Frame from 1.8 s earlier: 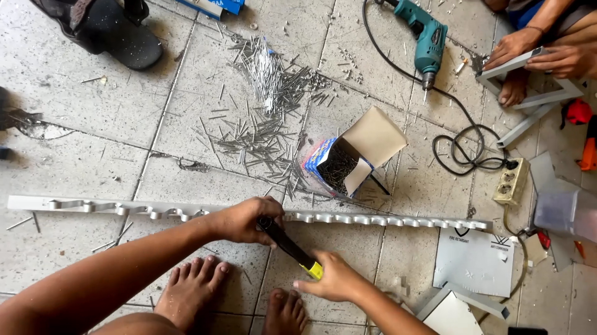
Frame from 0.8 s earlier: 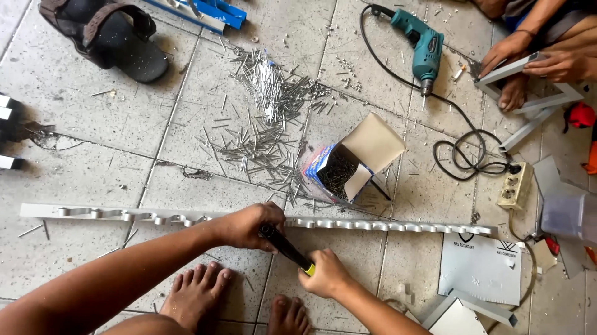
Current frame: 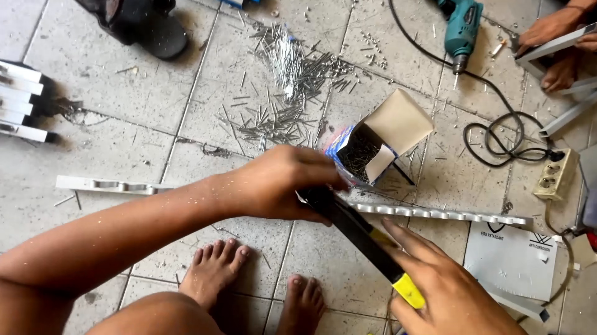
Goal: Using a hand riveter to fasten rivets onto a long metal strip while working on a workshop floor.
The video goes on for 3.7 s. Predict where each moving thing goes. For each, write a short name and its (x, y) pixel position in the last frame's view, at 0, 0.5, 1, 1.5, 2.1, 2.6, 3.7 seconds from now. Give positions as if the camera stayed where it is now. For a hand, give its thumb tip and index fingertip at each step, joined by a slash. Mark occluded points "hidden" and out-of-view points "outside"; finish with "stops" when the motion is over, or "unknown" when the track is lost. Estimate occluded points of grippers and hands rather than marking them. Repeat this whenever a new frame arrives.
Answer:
black hand riveter with yellow grips: (359, 237) (268, 238) (271, 258) (272, 265) (287, 243) (293, 226) (272, 248)
left hand: (324, 224)/(334, 189) (290, 260)/(285, 236) (278, 283)/(278, 259) (280, 283)/(279, 260) (297, 271)/(287, 246) (308, 242)/(299, 222) (275, 254)/(279, 237)
right hand: (400, 302)/(365, 240) (336, 211)/(331, 204) (359, 158)/(362, 156) (358, 158)/(361, 157) (327, 202)/(321, 207) (318, 235)/(319, 220) (329, 210)/(326, 204)

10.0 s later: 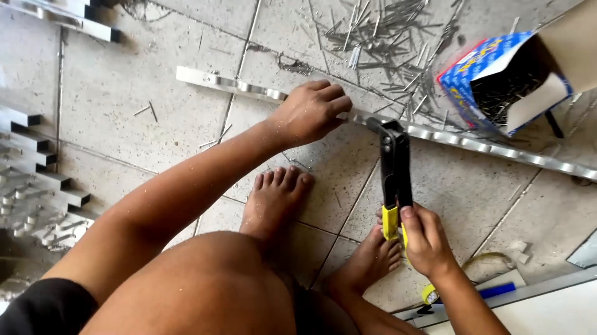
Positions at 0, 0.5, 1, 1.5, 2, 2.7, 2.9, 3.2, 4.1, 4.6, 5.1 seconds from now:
black hand riveter with yellow grips: (396, 181) (389, 198) (394, 194) (388, 178) (390, 204) (384, 197) (379, 189) (381, 200) (386, 199) (353, 216) (335, 199)
left hand: (343, 118)/(341, 108) (334, 128)/(336, 120) (333, 132)/(335, 123) (365, 195)/(363, 178) (368, 145)/(394, 181) (356, 141)/(385, 179) (357, 135)/(385, 171) (360, 140)/(385, 177) (391, 159)/(395, 180) (346, 233)/(357, 213) (327, 219)/(339, 193)
right hand: (405, 212)/(384, 213) (396, 228)/(381, 234) (403, 217)/(390, 236) (392, 206)/(404, 211) (388, 251)/(407, 260) (379, 248)/(397, 240) (369, 224)/(391, 222) (386, 253)/(395, 254) (370, 235)/(384, 243) (469, 136)/(464, 127) (461, 110)/(462, 118)

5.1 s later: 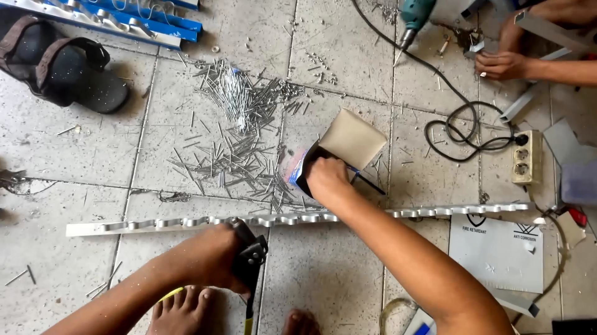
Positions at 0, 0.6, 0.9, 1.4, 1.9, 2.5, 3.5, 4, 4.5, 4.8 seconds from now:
black hand riveter with yellow grips: (246, 274) (263, 299) (268, 303) (268, 309) (255, 259) (279, 273) (282, 262) (291, 243) (288, 254) (287, 251)
left hand: (244, 296)/(248, 268) (259, 315)/(261, 308) (268, 312)/(267, 307) (255, 328)/(261, 313) (285, 268)/(265, 248) (278, 257)/(271, 256) (261, 237)/(275, 261) (254, 216)/(283, 248) (268, 231)/(282, 262) (274, 232)/(286, 247)
right hand: (325, 178)/(328, 183) (322, 174)/(324, 170) (275, 250)/(271, 238) (272, 258)/(258, 238) (279, 286)/(276, 233) (285, 333)/(271, 296) (292, 301)/(310, 297) (310, 263)/(327, 260) (304, 281)/(313, 280) (304, 283)/(312, 274)

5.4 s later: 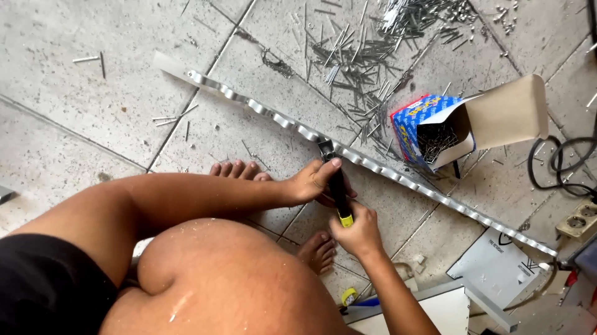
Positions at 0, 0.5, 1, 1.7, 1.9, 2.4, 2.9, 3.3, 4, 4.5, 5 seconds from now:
black hand riveter with yellow grips: (338, 188) (347, 195) (341, 189) (348, 190) (346, 194) (354, 193) (370, 188) (347, 233) (329, 229) (304, 209) (318, 204)
long aluminium strip with wavy hooks: (353, 155) (353, 155) (353, 155) (353, 155) (353, 155) (353, 155) (353, 155) (353, 155) (353, 155) (382, 184) (411, 178)
left hand: (344, 156)/(350, 188) (347, 160)/(342, 189) (344, 156)/(339, 178) (351, 161)/(347, 189) (346, 166)/(339, 187) (359, 159)/(365, 194) (393, 175)/(386, 173) (339, 254)/(351, 230) (318, 238)/(329, 232) (297, 228)/(291, 200) (307, 218)/(312, 199)
right hand: (333, 218)/(342, 217) (343, 238)/(355, 236) (337, 234)/(347, 232) (342, 233)/(350, 234) (354, 252)/(368, 254) (340, 227)/(353, 233) (358, 233)/(363, 234) (451, 235)/(450, 226) (442, 278)/(441, 273) (375, 192)/(379, 181) (414, 196)/(416, 183)

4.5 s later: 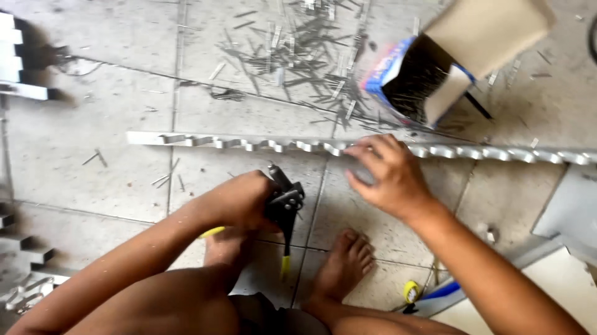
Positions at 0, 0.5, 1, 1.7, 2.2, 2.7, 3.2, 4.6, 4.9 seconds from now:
black hand riveter with yellow grips: (281, 213) (288, 204) (307, 255) (269, 210) (263, 215) (268, 217) (270, 213) (344, 178) (340, 173)
long aluminium strip with wavy hooks: (368, 150) (394, 133) (410, 161) (410, 161) (410, 161) (410, 161) (410, 161) (371, 139) (369, 138)
left hand: (278, 236)/(265, 209) (280, 223)/(281, 201) (302, 238)/(301, 235) (273, 222)/(279, 206) (251, 224)/(250, 214) (263, 223)/(255, 214) (258, 240)/(256, 215) (264, 142)/(254, 130) (265, 140)/(255, 130)
right hand: (358, 164)/(354, 150) (406, 149)/(401, 133) (424, 91)/(434, 87) (402, 95)/(400, 76) (281, 192)/(272, 190) (284, 189)/(272, 186) (287, 185)/(276, 179) (356, 196)/(353, 218) (350, 191)/(359, 214)

